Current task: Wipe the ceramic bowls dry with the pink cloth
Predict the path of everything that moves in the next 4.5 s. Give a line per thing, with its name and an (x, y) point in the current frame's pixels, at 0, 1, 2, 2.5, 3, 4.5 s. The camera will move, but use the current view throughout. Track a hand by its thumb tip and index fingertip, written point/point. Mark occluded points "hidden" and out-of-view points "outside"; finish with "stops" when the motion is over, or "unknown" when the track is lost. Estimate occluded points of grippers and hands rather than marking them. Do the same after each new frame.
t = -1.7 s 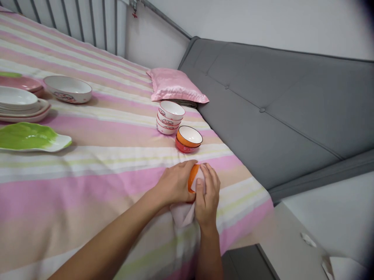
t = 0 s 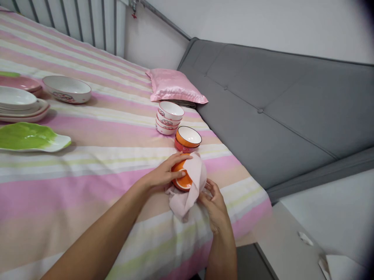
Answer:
orange ceramic bowl: (183, 175) (191, 177) (200, 189) (200, 185) (202, 188) (204, 190)
pale pink cloth: (191, 191) (191, 197) (192, 210) (190, 211) (191, 212) (191, 215)
left hand: (187, 173)/(192, 158) (191, 184)/(202, 169) (197, 200)/(211, 169) (197, 200)/(195, 165) (199, 204)/(202, 168) (198, 202)/(209, 171)
right hand: (198, 188)/(205, 179) (207, 180)/(210, 167) (216, 181)/(211, 171) (223, 184)/(214, 179) (222, 183)/(213, 178) (220, 183)/(212, 177)

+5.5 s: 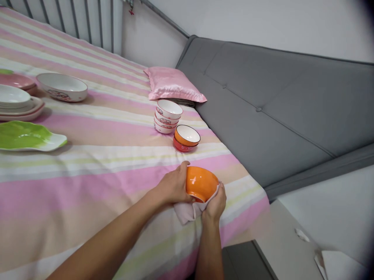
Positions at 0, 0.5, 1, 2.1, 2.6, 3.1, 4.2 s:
orange ceramic bowl: (201, 184) (203, 186) (200, 185) (196, 183) (197, 182) (195, 182) (194, 181)
pale pink cloth: (190, 210) (189, 214) (189, 212) (195, 203) (192, 207) (196, 201) (187, 208)
left hand: (196, 201)/(191, 167) (200, 195)/(207, 172) (198, 198)/(206, 169) (204, 182)/(198, 164) (208, 186)/(199, 169) (205, 181)/(199, 175) unknown
right hand: (222, 183)/(213, 178) (219, 182)/(213, 169) (215, 181)/(209, 168) (218, 182)/(217, 175) (206, 181)/(208, 170) (221, 180)/(214, 170) (206, 180)/(205, 166)

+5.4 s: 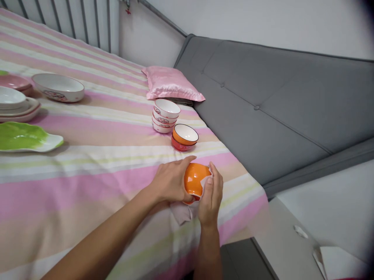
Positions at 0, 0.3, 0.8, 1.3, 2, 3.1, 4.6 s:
pale pink cloth: (185, 211) (183, 211) (189, 204) (185, 207) (184, 210) (192, 205) (188, 209)
left hand: (194, 198)/(195, 157) (191, 197)/(191, 163) (191, 192)/(187, 162) (188, 191)/(187, 156) (193, 199)/(197, 163) (189, 199)/(199, 167) (194, 198)/(194, 164)
right hand: (212, 179)/(212, 164) (206, 179)/(207, 164) (209, 178)/(206, 174) (203, 178)/(204, 164) (211, 178)/(207, 165) (216, 181)/(214, 176) (220, 182)/(211, 180)

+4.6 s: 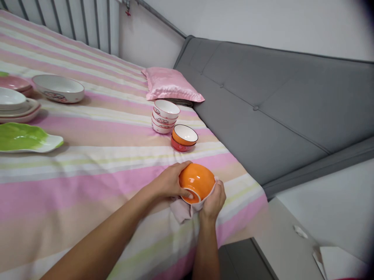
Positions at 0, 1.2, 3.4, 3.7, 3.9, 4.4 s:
orange ceramic bowl: (196, 182) (198, 188) (199, 187) (200, 187) (200, 188) (198, 191)
left hand: (194, 199)/(194, 164) (191, 208)/(201, 164) (188, 205)/(190, 162) (190, 202)/(197, 164) (193, 204)/(202, 166) (191, 202)/(206, 171)

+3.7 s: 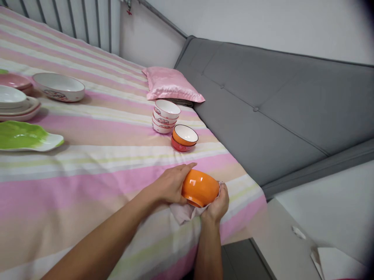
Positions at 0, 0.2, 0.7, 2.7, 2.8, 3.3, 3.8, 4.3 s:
orange ceramic bowl: (200, 187) (200, 189) (198, 191) (201, 187) (199, 189) (195, 190) (185, 177) (179, 176)
pale pink cloth: (188, 212) (188, 213) (185, 216) (188, 211) (187, 212) (187, 212) (185, 196) (184, 186)
left hand: (191, 202)/(197, 164) (193, 204)/(203, 166) (192, 202)/(206, 171) (193, 199)/(199, 169) (193, 199)/(201, 172) (190, 193)/(204, 178) (170, 175)/(177, 157) (182, 161)/(175, 173)

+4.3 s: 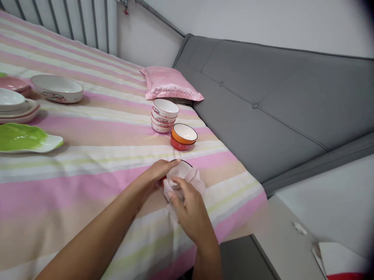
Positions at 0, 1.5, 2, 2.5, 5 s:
orange ceramic bowl: (178, 174) (162, 200) (157, 202) (146, 200) (86, 144)
pale pink cloth: (183, 184) (165, 210) (162, 208) (150, 208) (100, 158)
right hand: (174, 192)/(171, 178) (178, 217)/(182, 205) (175, 216)/(177, 208) (161, 218)/(164, 211) (115, 139)/(112, 136)

